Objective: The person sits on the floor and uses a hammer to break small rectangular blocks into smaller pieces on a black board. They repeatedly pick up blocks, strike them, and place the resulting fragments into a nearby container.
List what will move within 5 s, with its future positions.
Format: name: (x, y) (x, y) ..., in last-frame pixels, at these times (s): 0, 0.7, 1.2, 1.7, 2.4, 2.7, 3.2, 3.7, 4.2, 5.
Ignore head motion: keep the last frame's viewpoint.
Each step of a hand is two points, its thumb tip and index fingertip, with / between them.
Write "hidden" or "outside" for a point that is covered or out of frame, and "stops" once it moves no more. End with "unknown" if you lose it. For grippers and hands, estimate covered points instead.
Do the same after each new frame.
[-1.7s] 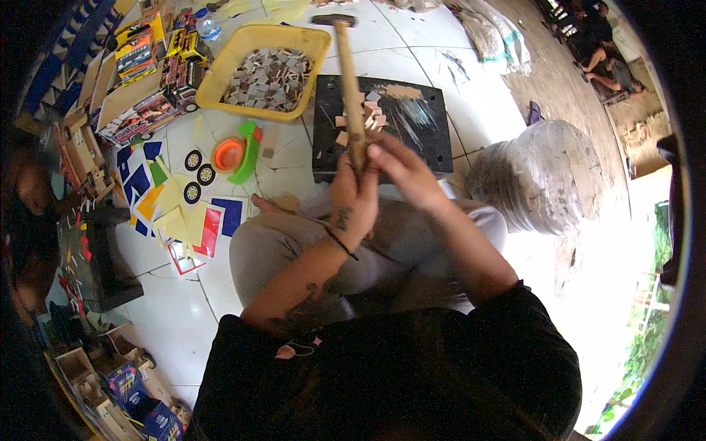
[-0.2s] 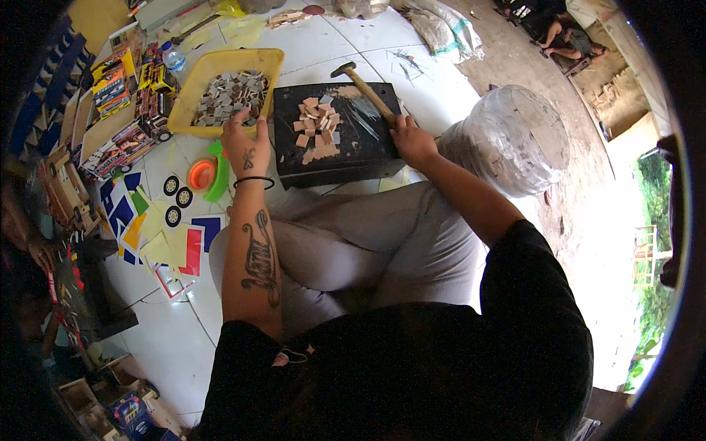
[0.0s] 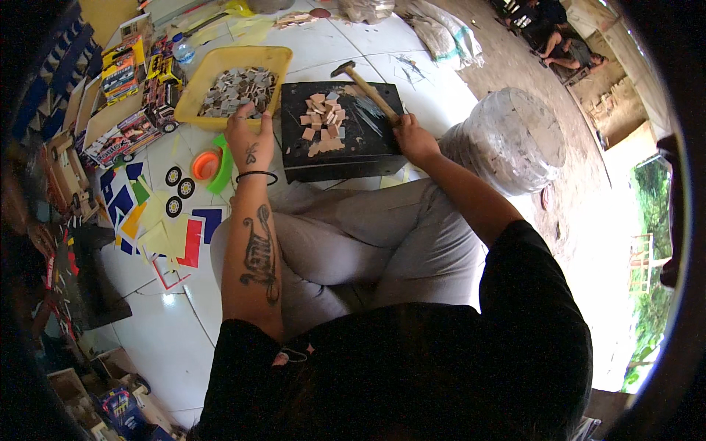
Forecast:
wooden-handled hammer: (375, 97) (386, 95) (390, 104) (387, 108) (379, 99) (379, 99) (379, 99) (379, 99) (379, 99) (393, 99)
small square wooden tile: hidden hidden hidden hidden hidden (313, 125) (342, 143) stops
thin metal nail: hidden hidden hidden hidden hidden hidden (364, 123) (342, 130) (338, 133) hidden
left hand: (267, 113)/(251, 105) (276, 114)/(264, 105) (288, 123)/(276, 106) (281, 115)/(269, 106) (314, 137)/(312, 128) (318, 130)/(314, 125) (343, 145)/(339, 139) (341, 147)/(331, 142) (341, 146)/(333, 138) (341, 134)/(336, 136)
right hand: (395, 128)/(405, 120) (395, 125)/(404, 118) (388, 129)/(400, 131) (384, 125)/(400, 133) (363, 119)/(368, 115) (367, 105)/(372, 104) (366, 121)/(365, 123) (348, 131)/(351, 127) (343, 131)/(347, 127) (406, 133)/(411, 124)

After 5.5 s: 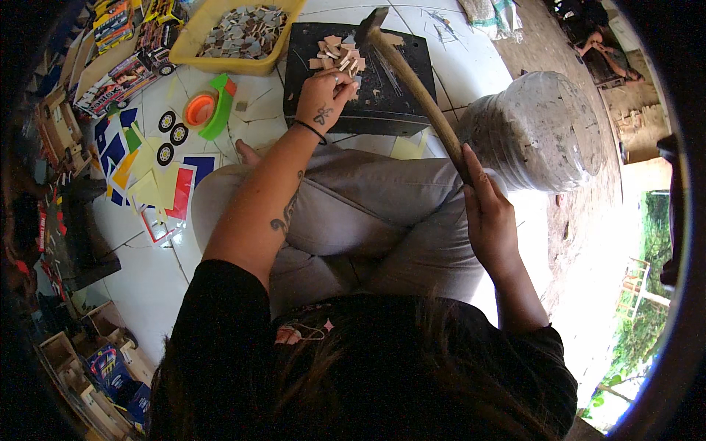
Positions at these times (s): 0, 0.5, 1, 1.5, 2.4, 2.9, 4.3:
wooden-handled hammer: (419, 94) (408, 108) (420, 103) (421, 93) (447, 77) (426, 113) (426, 113)
small square wooden tile: (352, 96) (352, 95) hidden hidden hidden (357, 151) (376, 237)
left hand: (356, 84)/(349, 85) (356, 86)/(350, 85) (357, 82)/(351, 82) (357, 84)/(353, 80) (354, 75)/(351, 74) (342, 114)/(368, 126) (364, 239)/(358, 234)
right hand: (468, 192)/(471, 147) (465, 198)/(460, 154) (468, 195)/(468, 153) (472, 195)/(473, 152) (476, 156)/(480, 135) (439, 148)/(459, 114) (426, 213)/(428, 201)

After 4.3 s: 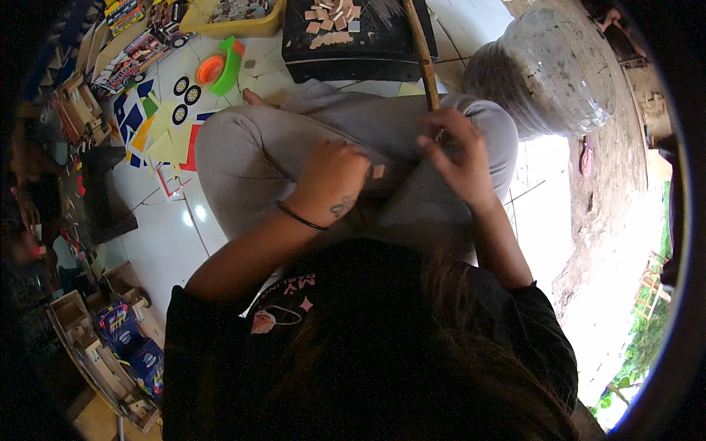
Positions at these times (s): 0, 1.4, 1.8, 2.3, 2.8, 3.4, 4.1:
small square wooden tile: (377, 172) (349, 35) (351, 40) (352, 33) (357, 33) (350, 40) (349, 43)
thin metal nail: hidden (361, 7) (356, 13) (352, 15) (360, 23) (350, 29) hidden
left hand: (364, 174)/(358, 170) (354, 30)/(354, 36) (353, 34)/(353, 42) (350, 27)/(350, 36) (358, 32)/(360, 35) (352, 45)/(350, 38) (350, 46)/(345, 43)
right hand: (423, 138)/(424, 125) (361, 9)/(365, 8) (356, 16)/(360, 15) (360, 12)/(356, 17) (372, 8)/(367, 20) (361, 28)/(363, 24) (357, 40)/(357, 33)

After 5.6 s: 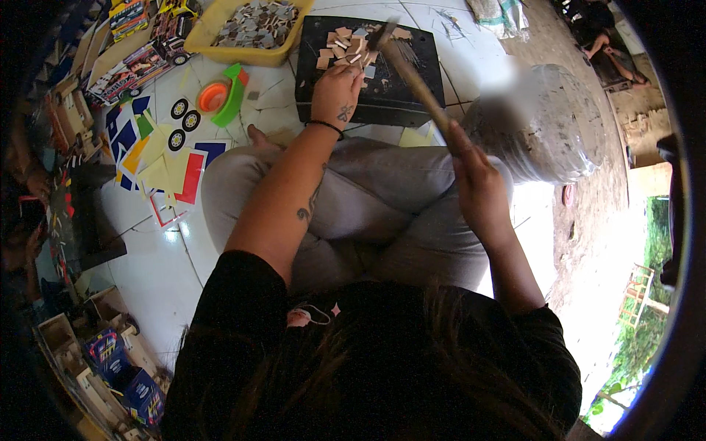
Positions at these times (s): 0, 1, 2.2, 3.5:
wooden-handled hammer: (421, 90) (437, 60) (418, 37) (418, 37)
small square wooden tile: hidden hidden (340, 74) (360, 85)
left hand: (364, 74)/(357, 73) (330, 53)/(321, 60) (346, 82)/(342, 74) (361, 84)/(353, 79)
right hand: (457, 161)/(457, 120) (436, 114)/(443, 81) (395, 65)/(398, 64) (366, 71)/(369, 67)

